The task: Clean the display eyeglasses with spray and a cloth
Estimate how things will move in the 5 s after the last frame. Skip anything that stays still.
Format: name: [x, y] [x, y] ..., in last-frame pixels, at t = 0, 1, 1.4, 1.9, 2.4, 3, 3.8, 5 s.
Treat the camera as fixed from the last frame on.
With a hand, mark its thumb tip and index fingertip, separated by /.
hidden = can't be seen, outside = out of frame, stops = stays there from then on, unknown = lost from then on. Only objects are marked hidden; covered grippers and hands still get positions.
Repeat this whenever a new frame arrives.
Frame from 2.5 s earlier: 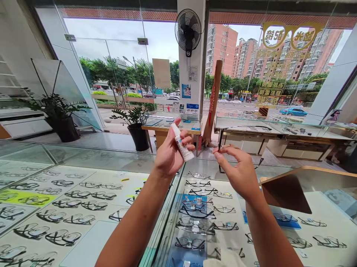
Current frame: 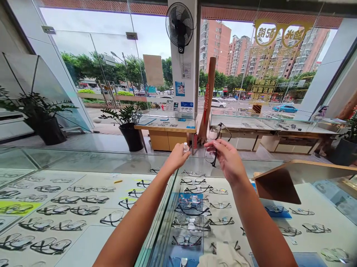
small white spray bottle: [186, 150] [182, 161] [181, 165] stops
beige cleaning cloth: [223, 257] [223, 257] outside outside outside [193, 182] [216, 156] [216, 159]
black-framed eyeglasses: [216, 145] [212, 147] [215, 146] [220, 150] [223, 149] [218, 160] [221, 162] [220, 164]
left hand: [190, 151]/[188, 151] [191, 159]/[186, 150] outside outside [219, 264]/outside [182, 164]/[175, 170] [213, 146]/[204, 142] [219, 146]/[216, 147]
right hand: [213, 141]/[208, 145] [212, 142]/[208, 146] [213, 144]/[209, 146] [218, 147]/[213, 150] [222, 147]/[217, 150] [216, 157]/[210, 164] [218, 163]/[214, 172] [215, 166]/[210, 174]

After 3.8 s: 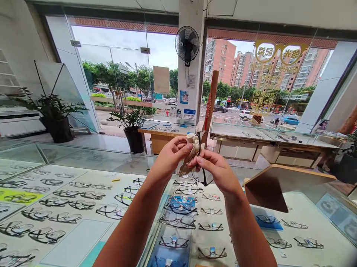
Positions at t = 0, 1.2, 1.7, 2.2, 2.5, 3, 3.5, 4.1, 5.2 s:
beige cleaning cloth: [191, 151] [186, 150] [185, 150] [187, 155] [187, 154] [186, 151] [185, 151] [184, 151] [184, 159]
left hand: [195, 145]/[191, 143] [197, 144]/[199, 147] [200, 151]/[197, 150] [202, 150]/[200, 155] [202, 147]/[200, 149] [202, 145]/[199, 149] [200, 145]/[195, 146] [200, 145]/[196, 148] [201, 145]/[199, 148]

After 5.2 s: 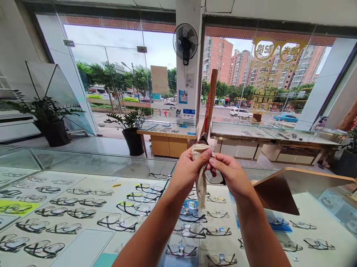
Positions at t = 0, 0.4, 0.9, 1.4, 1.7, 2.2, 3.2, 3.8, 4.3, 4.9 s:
beige cleaning cloth: [201, 169] [197, 168] [195, 174] [197, 179] [196, 169] [198, 170] [203, 172] [206, 178] [210, 172] [209, 171]
black-framed eyeglasses: [212, 159] [213, 159] [210, 162] [210, 164] [213, 162] [213, 162] [224, 149] stops
left hand: [215, 150]/[209, 153] [214, 154]/[208, 157] [203, 145]/[203, 162] [203, 144]/[202, 163] [214, 155]/[206, 158] [213, 152]/[206, 157] [206, 151]/[214, 155] [219, 161]/[221, 154] [225, 166]/[221, 164] [221, 156]/[221, 152]
right hand: [209, 160]/[208, 171] [210, 159]/[209, 171] [206, 162]/[205, 175] [207, 166]/[206, 178] [210, 164]/[208, 177] [210, 163]/[209, 176] [225, 144]/[219, 151] [221, 145]/[215, 154] [222, 144]/[217, 151] [222, 146]/[215, 147]

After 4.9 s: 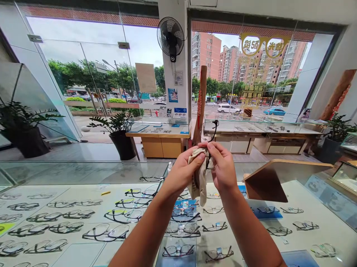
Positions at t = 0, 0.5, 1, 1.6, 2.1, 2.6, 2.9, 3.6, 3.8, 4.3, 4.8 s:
beige cleaning cloth: [199, 171] [199, 170] [200, 167] [210, 184] [238, 224] [225, 227] stops
black-framed eyeglasses: [210, 147] [211, 146] [210, 146] [221, 147] [246, 180] [228, 232] [199, 265] [187, 163] [184, 157] [181, 154] [180, 153]
left hand: [208, 154]/[209, 151] [208, 153]/[210, 147] [210, 157]/[211, 148] [214, 161]/[212, 172] [242, 212]/[235, 213] [196, 232]/[185, 202] outside/[188, 231] [180, 171]/[154, 147] [177, 165]/[155, 146] [174, 162]/[156, 150] [173, 161]/[155, 149]
right hand: [208, 145]/[202, 146] [208, 144]/[205, 145] [208, 145]/[206, 147] [225, 144]/[223, 146] [252, 177]/[245, 181] [244, 241]/[240, 254] outside [200, 183]/[222, 155] [195, 168]/[218, 146] [191, 163]/[208, 145] [191, 163]/[206, 146]

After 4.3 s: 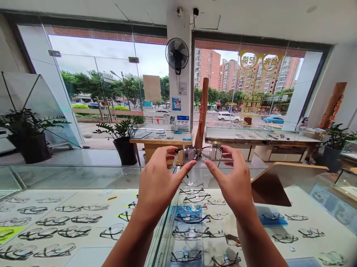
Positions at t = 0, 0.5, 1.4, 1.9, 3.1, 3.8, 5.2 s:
black-framed eyeglasses: [199, 154] [199, 157] [201, 156] [206, 155] [206, 153] [205, 153] [206, 169]
left hand: [194, 159]/[177, 150] [192, 159]/[177, 150] [196, 159]/[179, 153] [197, 159]/[179, 154] [196, 157]/[181, 141] [195, 156]/[182, 139] [196, 176]/[194, 153]
right hand: [208, 160]/[221, 146] [207, 160]/[218, 148] [209, 159]/[218, 148] [210, 159]/[219, 147] [226, 146]/[223, 144] [225, 147]/[225, 145] [204, 172]/[203, 175]

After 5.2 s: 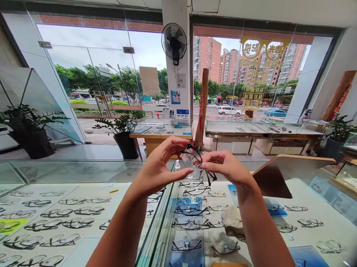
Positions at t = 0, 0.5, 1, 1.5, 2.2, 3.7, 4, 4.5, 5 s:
black-framed eyeglasses: [198, 162] [201, 150] [193, 151] [180, 173] [156, 182] [156, 186] stops
black-framed eyeglasses: hidden hidden hidden hidden [167, 177] [170, 165] [199, 176] [202, 183] [203, 185]
left hand: [193, 170]/[190, 145] [197, 154]/[196, 159] [195, 154]/[192, 157] [180, 172]/[179, 172] [157, 181]/[159, 180] [171, 168]/[170, 167] [199, 178]/[199, 176] [204, 187]/[202, 186] [204, 188]/[201, 188]
right hand: [201, 166]/[201, 169] [203, 150]/[201, 154] [192, 163]/[188, 156] [205, 166]/[223, 180] [201, 185]/[222, 194] [181, 188]/[206, 196] [207, 187]/[216, 195] [205, 191]/[205, 192] [204, 191]/[205, 193]

